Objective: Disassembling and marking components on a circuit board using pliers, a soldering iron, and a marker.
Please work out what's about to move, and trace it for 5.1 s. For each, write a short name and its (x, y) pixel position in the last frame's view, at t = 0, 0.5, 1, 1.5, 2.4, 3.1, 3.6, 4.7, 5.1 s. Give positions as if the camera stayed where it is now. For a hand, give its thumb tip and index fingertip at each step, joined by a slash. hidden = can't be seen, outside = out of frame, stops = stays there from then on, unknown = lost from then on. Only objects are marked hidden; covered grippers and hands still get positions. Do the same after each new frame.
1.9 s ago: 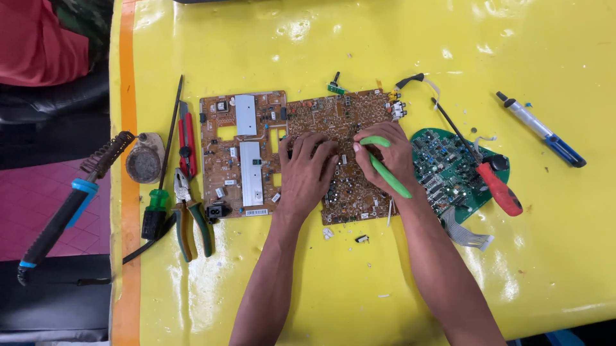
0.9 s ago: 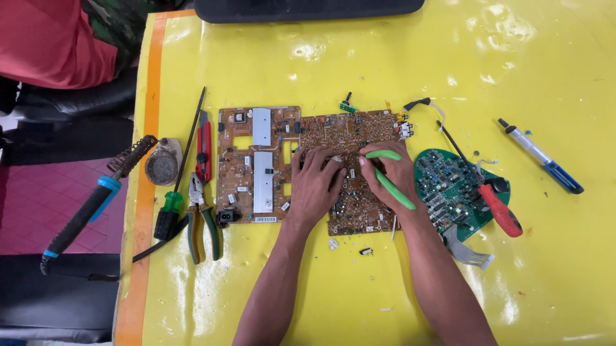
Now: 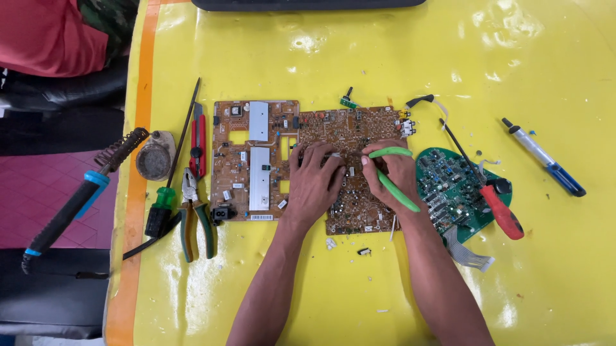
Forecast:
green-handled bent-nose pliers: (383, 165) (383, 168) (386, 170) (396, 163) (412, 157) (417, 156) (413, 156) (411, 154) (408, 153)
left hand: (344, 167)/(340, 164) (344, 168)/(341, 164) (345, 169)/(342, 163) (346, 169)/(342, 159) (345, 170)/(340, 165) (349, 168)/(340, 162) (341, 167)/(340, 159) (353, 179)/(350, 175) (353, 178)/(351, 167)
right hand: (364, 156)/(364, 156) (367, 156)/(366, 158) (369, 156)/(371, 162) (380, 150)/(379, 155) (395, 142)/(392, 141) (400, 145)/(397, 147) (403, 142)/(400, 143) (394, 142)/(392, 142) (393, 142)/(390, 143)

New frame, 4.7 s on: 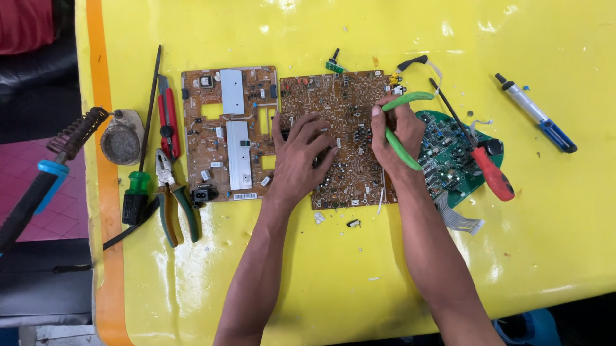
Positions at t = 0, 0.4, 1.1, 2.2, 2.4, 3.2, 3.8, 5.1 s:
green-handled bent-nose pliers: (397, 119) (393, 118) (398, 114) (387, 122) (391, 122) (399, 116) (445, 84) (484, 125)
left hand: (338, 150)/(334, 145) (337, 149)/(335, 137) (338, 141)/(329, 132) (332, 145)/(327, 135) stops
right hand: (379, 106)/(376, 107) (378, 107)/(374, 108) (384, 104)/(383, 103) (376, 105)/(379, 104) (379, 105)/(383, 105) (385, 102)/(384, 100) (418, 92)/(417, 94) (500, 113)/(468, 109)

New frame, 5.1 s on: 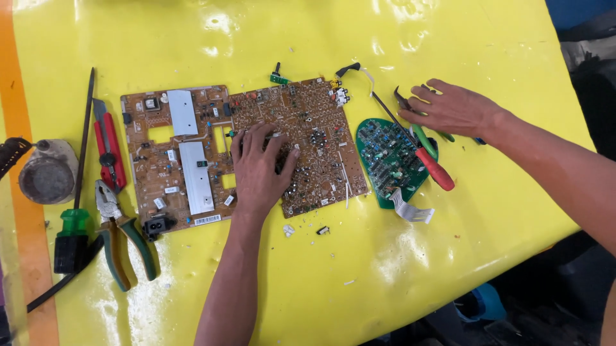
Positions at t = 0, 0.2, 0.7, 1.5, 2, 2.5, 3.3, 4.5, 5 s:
large brown circuit board with green underside: (301, 147) (301, 147) (301, 147) (332, 135) (289, 117) (272, 141) (304, 160) (303, 146) (296, 142)
left hand: (296, 150)/(285, 141) (296, 150)/(285, 141) (296, 153)/(287, 142) (304, 151)/(301, 147) (322, 177)/(287, 133) (269, 189)/(266, 193) (317, 238)/(320, 232) (294, 187)/(272, 169) (310, 196)/(285, 165)
right hand: (431, 114)/(406, 113) (433, 116)/(406, 112) (418, 125)/(408, 101) (367, 143)/(364, 120) (300, 123)/(294, 88) (346, 166)/(364, 150) (340, 171)/(342, 164) (335, 163)/(343, 155) (330, 161)/(336, 152)

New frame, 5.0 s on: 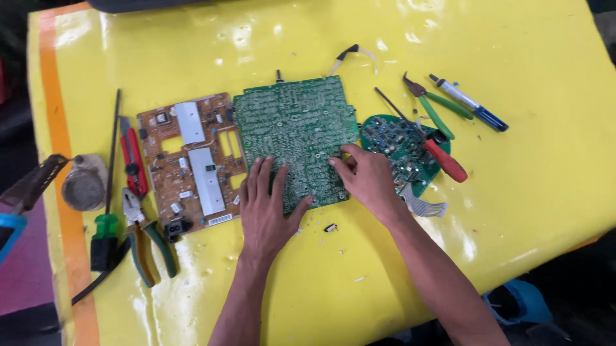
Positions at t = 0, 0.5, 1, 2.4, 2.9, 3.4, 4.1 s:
black and blue soldering iron: (10, 226) (10, 226) (10, 226) outside outside outside (227, 176)
left hand: (313, 196)/(286, 167) (319, 196)/(293, 168) (309, 194)/(286, 166) outside outside outside (233, 174)/(215, 183)
right hand: (333, 160)/(339, 151) (338, 159)/(350, 140) (328, 163)/(333, 152) (321, 155)/(321, 145) (322, 155)/(321, 145) (322, 154)/(321, 146) (326, 152)/(322, 144)

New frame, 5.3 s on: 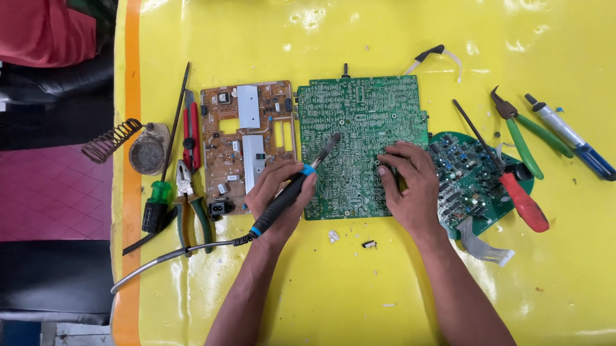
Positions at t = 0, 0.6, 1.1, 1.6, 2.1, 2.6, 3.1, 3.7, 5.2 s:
black and blue soldering iron: (296, 185) (291, 184) (306, 190) (309, 195) (301, 174) (311, 170) (301, 183) (306, 190) (310, 194)
left hand: (313, 174)/(301, 168) (315, 173)/(294, 166) (330, 180)/(315, 170) (333, 186)/(314, 175) (339, 145)/(312, 145) (336, 147)/(319, 145) (332, 170)/(304, 174) (335, 179)/(306, 188) (336, 179)/(313, 190)
right hand: (381, 165)/(379, 158) (380, 165)/(379, 159) (381, 165)/(379, 158) (381, 163)/(379, 158) (382, 165)/(381, 156) (386, 164)/(383, 159) (383, 163)/(381, 158) (383, 162)/(381, 158) (395, 141)/(400, 127)

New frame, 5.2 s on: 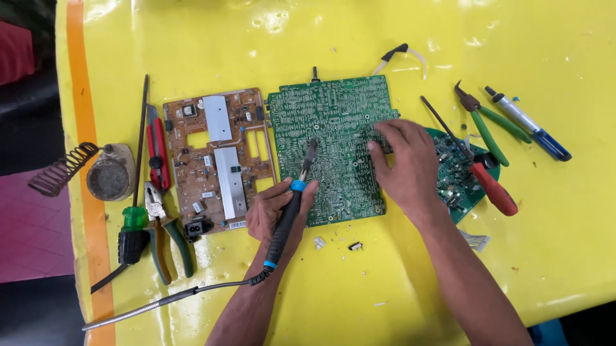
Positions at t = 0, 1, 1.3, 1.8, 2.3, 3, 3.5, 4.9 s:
white marker with blue cap: (528, 124) (528, 124) (528, 124) (530, 129) (558, 118) (417, 162) (421, 154) (415, 120)
right hand: (371, 142)/(375, 127) (369, 140)/(373, 124) (520, 101)/(521, 86) (529, 133)/(529, 108) (566, 113)/(563, 74) (379, 144)/(384, 133) (382, 136)/(382, 127) (372, 117)/(370, 118)

